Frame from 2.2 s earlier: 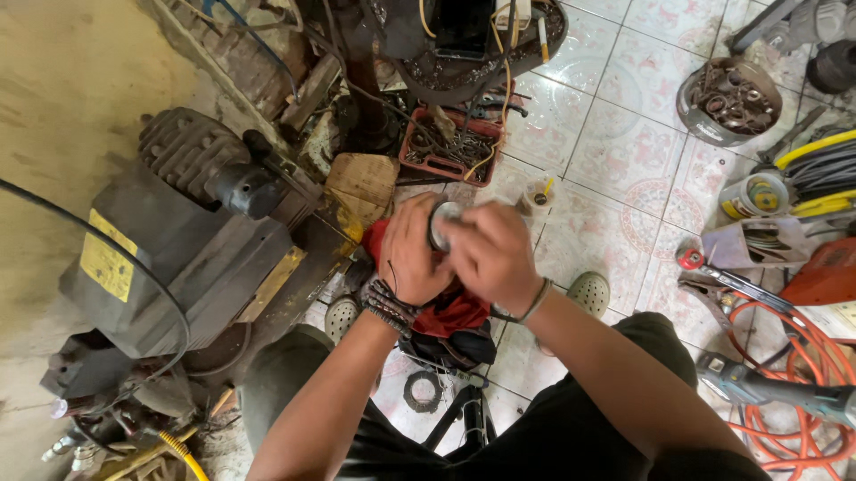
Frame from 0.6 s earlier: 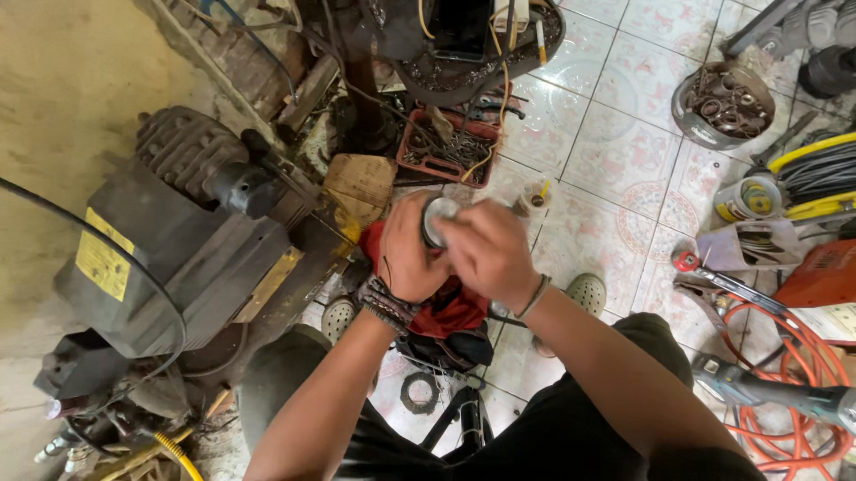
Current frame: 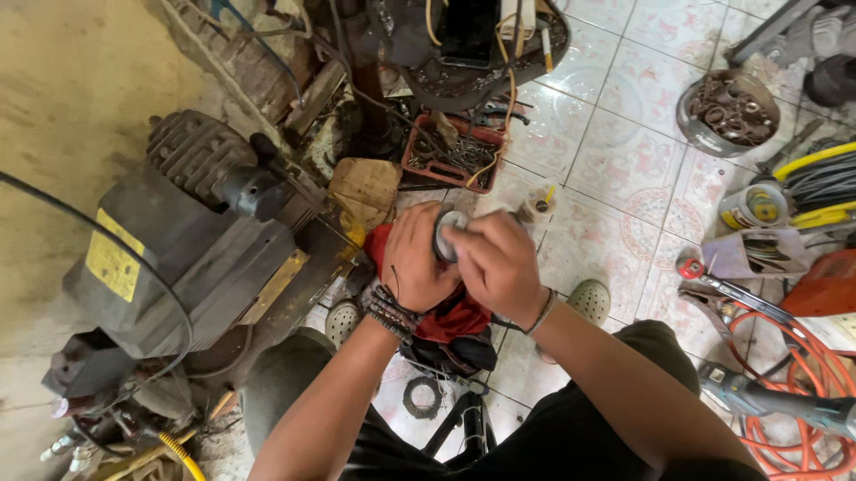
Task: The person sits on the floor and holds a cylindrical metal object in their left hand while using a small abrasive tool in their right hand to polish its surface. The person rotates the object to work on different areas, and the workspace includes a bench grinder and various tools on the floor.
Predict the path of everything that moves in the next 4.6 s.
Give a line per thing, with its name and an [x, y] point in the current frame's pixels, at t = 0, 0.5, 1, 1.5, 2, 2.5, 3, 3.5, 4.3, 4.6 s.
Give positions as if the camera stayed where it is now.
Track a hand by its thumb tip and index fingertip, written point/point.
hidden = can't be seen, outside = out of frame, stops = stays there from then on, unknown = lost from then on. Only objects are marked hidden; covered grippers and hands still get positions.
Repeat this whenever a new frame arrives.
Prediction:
silver metal piston: [449, 232] [450, 241] [454, 241] [452, 242] [439, 235] [445, 233] [442, 231] [434, 224] [438, 231] [439, 232]
small piece of gray sandpaper: hidden hidden [479, 219] [468, 209] [465, 206] [462, 203] hidden hidden hidden hidden
left hand: [462, 248]/[449, 209] [463, 258]/[455, 213] [480, 251]/[450, 210] [469, 249]/[455, 216] [462, 246]/[444, 208] [469, 242]/[447, 208] [457, 247]/[445, 209] [442, 225]/[431, 201] [452, 238]/[442, 213] [457, 236]/[443, 208]
right hand: [460, 244]/[445, 233] [465, 231]/[452, 222] [491, 202]/[476, 191] [470, 228]/[457, 216] [460, 243]/[447, 232] [477, 221]/[457, 211] [460, 237]/[442, 229] [456, 247]/[433, 234] [454, 240]/[431, 222] [452, 232]/[430, 219]

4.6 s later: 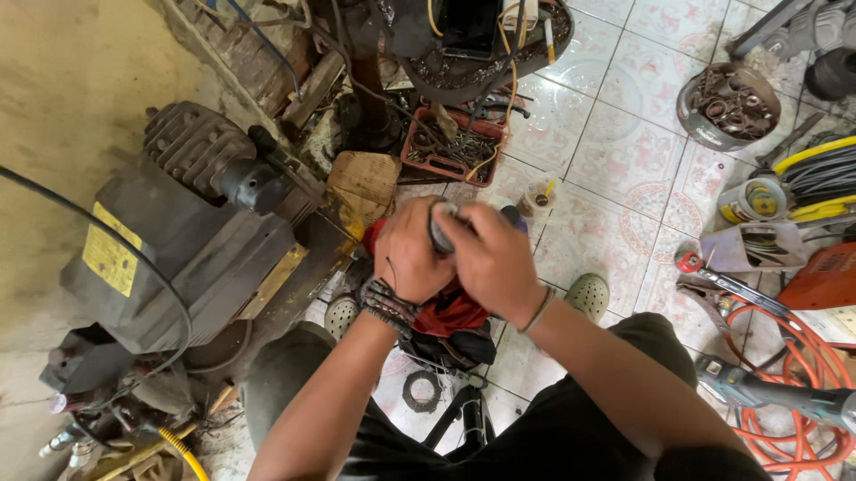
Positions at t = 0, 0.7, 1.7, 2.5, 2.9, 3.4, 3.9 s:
left hand: [458, 232]/[444, 203] [449, 228]/[438, 203] [463, 231]/[446, 214] [470, 238]/[451, 192] [453, 238]/[439, 196] [458, 232]/[440, 203] [444, 221]/[438, 195]
right hand: [453, 227]/[431, 214] [449, 240]/[425, 228] [462, 224]/[435, 209] [485, 216]/[466, 198] [465, 229]/[448, 205] [472, 219]/[453, 197] [454, 249]/[434, 222]

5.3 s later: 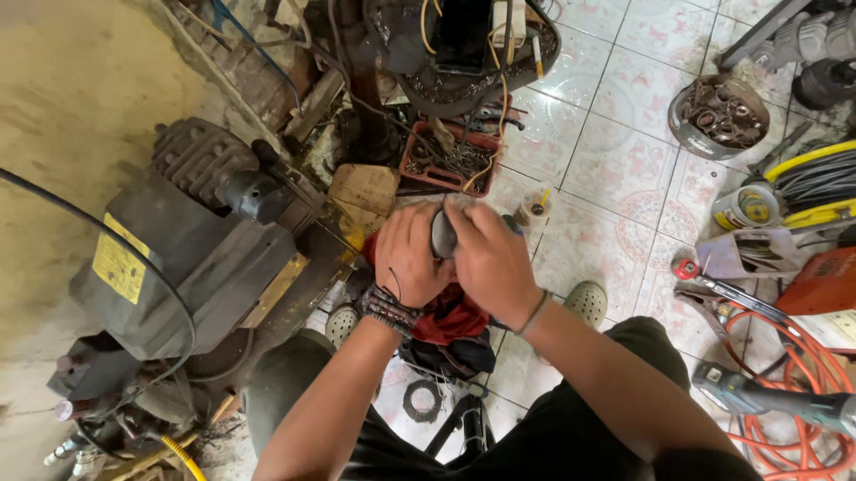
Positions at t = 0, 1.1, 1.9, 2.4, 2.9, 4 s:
left hand: [451, 240]/[439, 209] [448, 239]/[438, 209] [447, 238]/[435, 204] [447, 233]/[431, 206] [473, 242]/[447, 205] [459, 253]/[445, 211]
right hand: [459, 230]/[445, 202] [457, 251]/[440, 224] [453, 231]/[438, 203] [451, 239]/[433, 220] [476, 213]/[459, 195] [463, 224]/[449, 207]

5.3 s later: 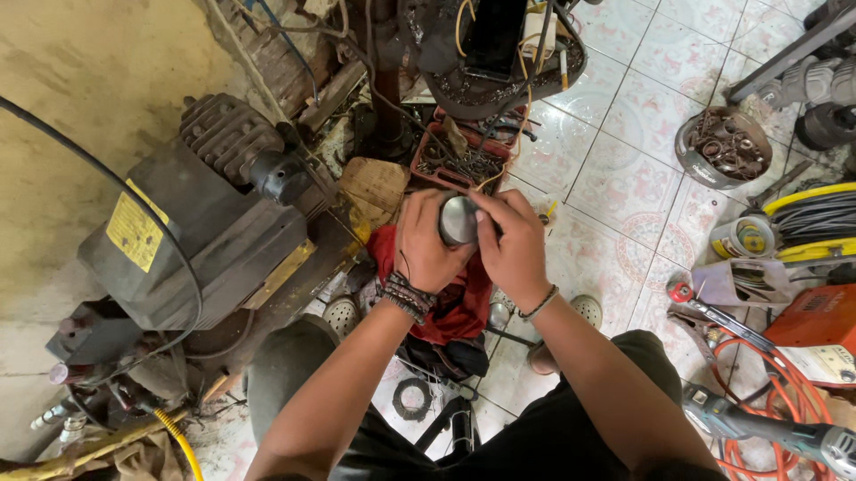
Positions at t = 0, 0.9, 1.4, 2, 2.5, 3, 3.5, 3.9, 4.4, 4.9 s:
left hand: [470, 233]/[451, 195] [449, 226]/[439, 197] [465, 235]/[457, 207] [475, 244]/[459, 195] [469, 234]/[461, 205] [465, 224]/[453, 201] [476, 235]/[459, 200] [459, 229]/[451, 204] [461, 233]/[450, 202] [461, 239]/[453, 207]
right hand: [484, 209]/[470, 187] [452, 249]/[441, 227] [472, 225]/[458, 210] [497, 208]/[485, 190] [476, 221]/[459, 205] [468, 242]/[455, 221] [485, 226]/[472, 207] [467, 243]/[453, 223] [490, 218]/[476, 200] [479, 223]/[463, 206]

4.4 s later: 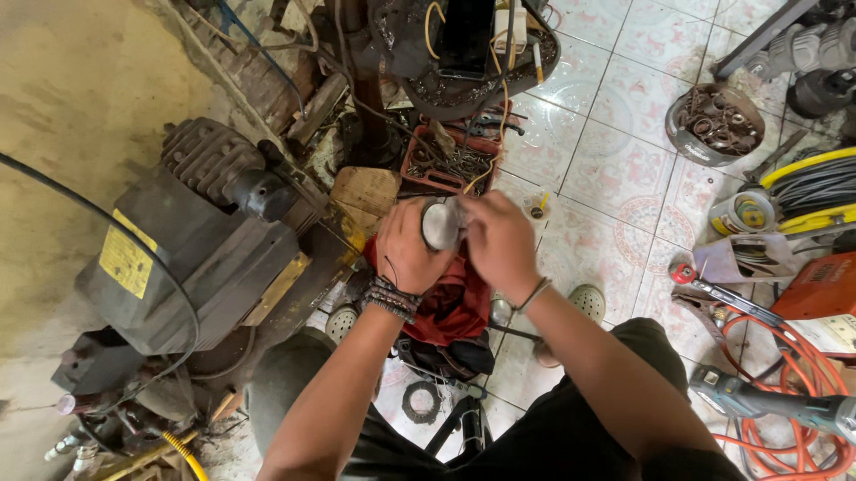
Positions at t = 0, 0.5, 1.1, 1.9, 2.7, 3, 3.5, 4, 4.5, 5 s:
silver metal piston: [440, 226] [441, 228] [444, 231] [441, 227] [433, 235] [435, 236] [444, 243] stops
small piece of gray sandpaper: [459, 214] [454, 204] [468, 219] [476, 220] [472, 219] [472, 218] [477, 219] stops
left hand: [446, 234]/[431, 205] [447, 240]/[436, 209] [457, 240]/[439, 205] [474, 238]/[444, 208] [440, 209]/[428, 198] [433, 222]/[428, 209] [413, 208]/[435, 193] [459, 248]/[434, 193] [464, 249]/[436, 194] [457, 248]/[436, 193]
right hand: [473, 217]/[457, 200] [462, 223]/[444, 207] [479, 207]/[462, 199] [491, 210]/[474, 195] [486, 213]/[468, 198] [487, 212]/[469, 197] [479, 224]/[469, 206] [456, 228]/[452, 216] [452, 233]/[450, 210] [463, 231]/[451, 209]

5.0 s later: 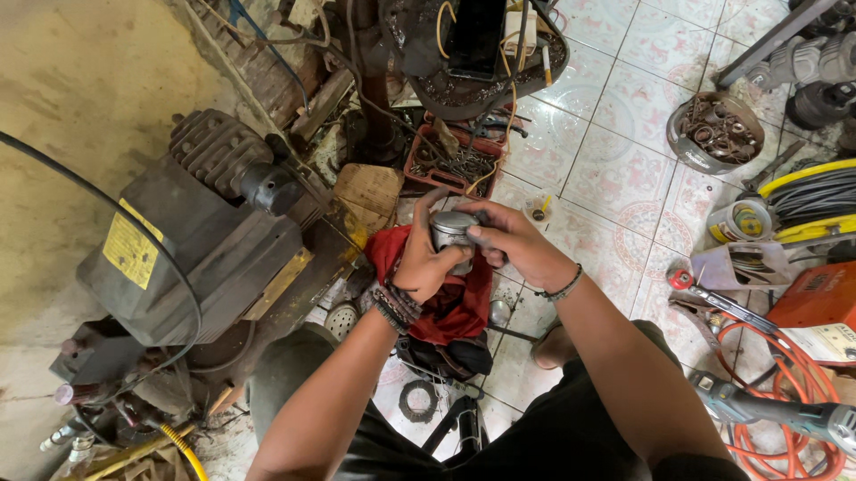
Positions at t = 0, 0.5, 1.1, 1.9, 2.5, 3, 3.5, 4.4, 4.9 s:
left hand: [463, 248]/[443, 192] [461, 253]/[450, 189] [462, 258]/[451, 191] [472, 258]/[441, 188] [474, 254]/[435, 188] [482, 255]/[447, 200] [488, 253]/[437, 196] [487, 262]/[454, 200] [482, 255]/[436, 194]
right hand: [470, 230]/[457, 209] [476, 241]/[451, 211] [479, 248]/[458, 215] [471, 247]/[459, 213] [470, 242]/[457, 214] [478, 247]/[465, 215] [475, 246]/[464, 214] [478, 252]/[457, 219] [472, 244]/[460, 217]

